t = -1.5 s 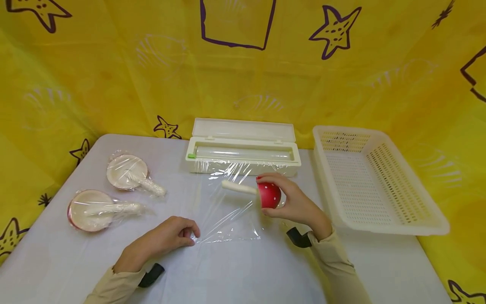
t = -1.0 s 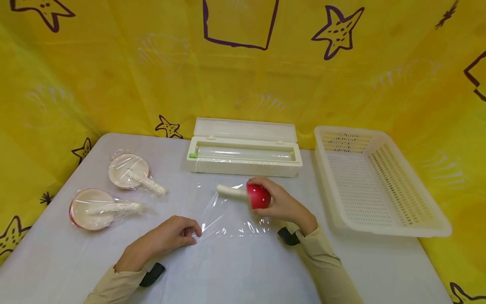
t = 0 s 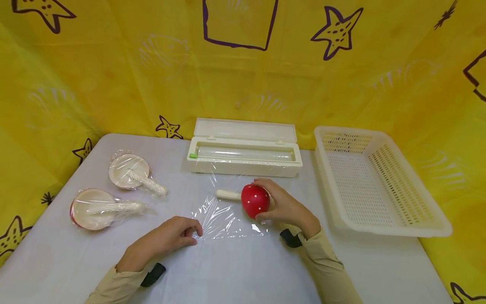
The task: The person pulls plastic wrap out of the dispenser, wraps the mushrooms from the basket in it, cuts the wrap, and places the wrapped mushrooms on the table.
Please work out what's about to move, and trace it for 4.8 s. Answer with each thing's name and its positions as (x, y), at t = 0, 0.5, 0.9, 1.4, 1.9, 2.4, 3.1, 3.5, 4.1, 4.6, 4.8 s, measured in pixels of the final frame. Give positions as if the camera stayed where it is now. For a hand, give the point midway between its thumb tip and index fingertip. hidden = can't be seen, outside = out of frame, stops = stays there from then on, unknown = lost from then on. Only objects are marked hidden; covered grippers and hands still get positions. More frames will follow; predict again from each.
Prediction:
red-capped toy mushroom: (248, 199) (246, 200) (246, 200) (246, 200) (246, 200) (246, 200) (248, 187) (249, 180) stops
sheet of clear plastic wrap: (234, 209) (234, 208) (237, 208) (239, 209) (240, 206) (240, 203) (241, 188) (242, 179) stops
left hand: (196, 243) (193, 243) (194, 236) (191, 233) (189, 223) (189, 220) (191, 196) (193, 178) (202, 167) (221, 177) (223, 185)
right hand: (251, 202) (264, 206) (276, 225) (286, 241) (289, 234) (290, 228) (290, 195) (291, 179) (281, 171) (265, 177) (262, 181)

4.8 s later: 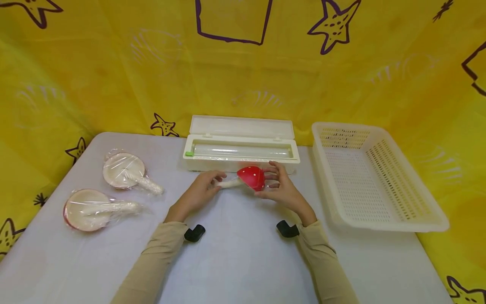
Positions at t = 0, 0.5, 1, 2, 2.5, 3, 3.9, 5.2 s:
red-capped toy mushroom: (245, 179) (244, 185) (243, 186) (245, 176) (247, 175) (249, 176) (252, 163) (255, 137)
sheet of clear plastic wrap: (240, 177) (238, 181) (238, 181) (238, 173) (237, 171) (238, 170) (241, 161) (242, 142)
left hand: (220, 183) (220, 190) (219, 189) (220, 184) (220, 181) (224, 184) (225, 167) (226, 142)
right hand: (259, 179) (252, 190) (252, 189) (255, 182) (255, 179) (253, 176) (257, 163) (257, 135)

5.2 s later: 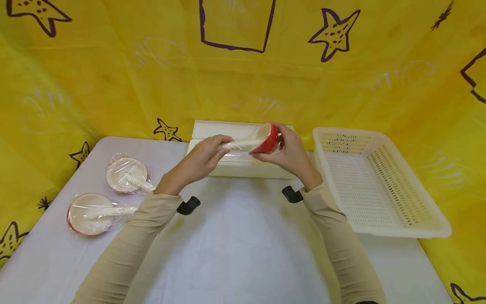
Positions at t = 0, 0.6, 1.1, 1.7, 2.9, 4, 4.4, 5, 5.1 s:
red-capped toy mushroom: (257, 142) (259, 137) (262, 133) (261, 140) (253, 189) (249, 194) (249, 196) (249, 201) (248, 201)
sheet of clear plastic wrap: (245, 147) (244, 142) (246, 139) (243, 145) (238, 180) (238, 185) (240, 187) (237, 191) (237, 191)
left hand: (228, 146) (228, 142) (228, 140) (227, 145) (226, 194) (225, 203) (223, 203) (222, 207) (221, 209)
right hand: (259, 140) (261, 137) (264, 134) (263, 141) (256, 187) (255, 195) (258, 199) stops

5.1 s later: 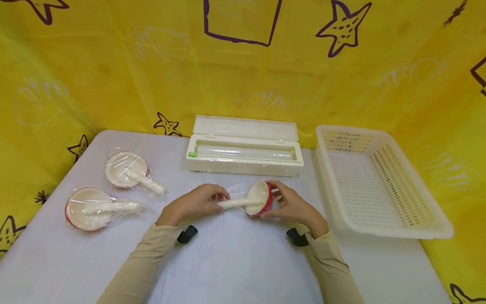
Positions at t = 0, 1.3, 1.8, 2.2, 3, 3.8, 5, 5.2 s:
left hand: (223, 206) (209, 178) (198, 163) (193, 156) stops
right hand: (260, 200) (267, 195) (265, 183) (239, 165) (203, 153) (189, 155) (196, 156) (197, 156)

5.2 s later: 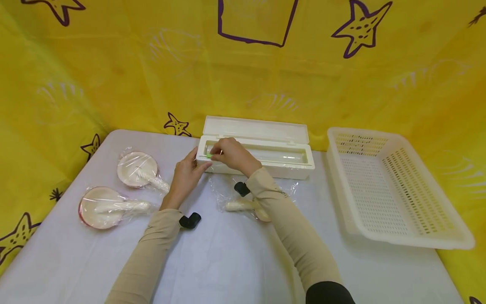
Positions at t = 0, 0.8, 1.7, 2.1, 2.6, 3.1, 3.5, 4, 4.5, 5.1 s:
sheet of clear plastic wrap: (239, 199) (239, 199) (239, 199) (239, 199) (239, 199) (239, 199) (239, 199) (239, 199) (257, 194) (259, 195)
green sliding cutter tab: (209, 155) (235, 158) (267, 160) (284, 161) (296, 163) (303, 163) (310, 163) (308, 163) hidden hidden
left hand: (203, 155) (203, 155) (202, 154) (203, 154) (202, 155) (202, 154) (202, 154) (202, 154) (207, 162) (208, 165)
right hand: (207, 157) (233, 159) (265, 161) (283, 163) (296, 164) (304, 164) (309, 165) (308, 165) (301, 170) (303, 170)

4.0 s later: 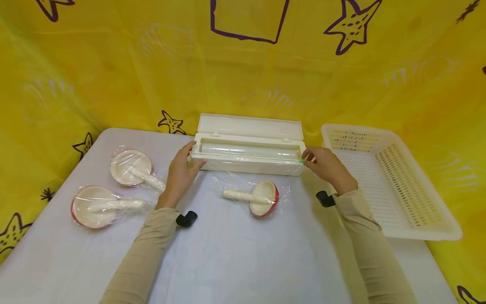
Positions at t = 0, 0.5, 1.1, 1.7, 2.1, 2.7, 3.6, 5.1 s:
sheet of clear plastic wrap: (248, 188) (249, 189) (251, 190) (253, 191) (252, 190) (250, 192) (251, 193) (246, 198)
left hand: (196, 152) (202, 159) (203, 162) (205, 161) (207, 162) (207, 163) (209, 158) (212, 171)
right hand: (302, 161) (295, 166) (297, 167) (295, 166) (294, 166) (295, 167) (299, 173) (282, 201)

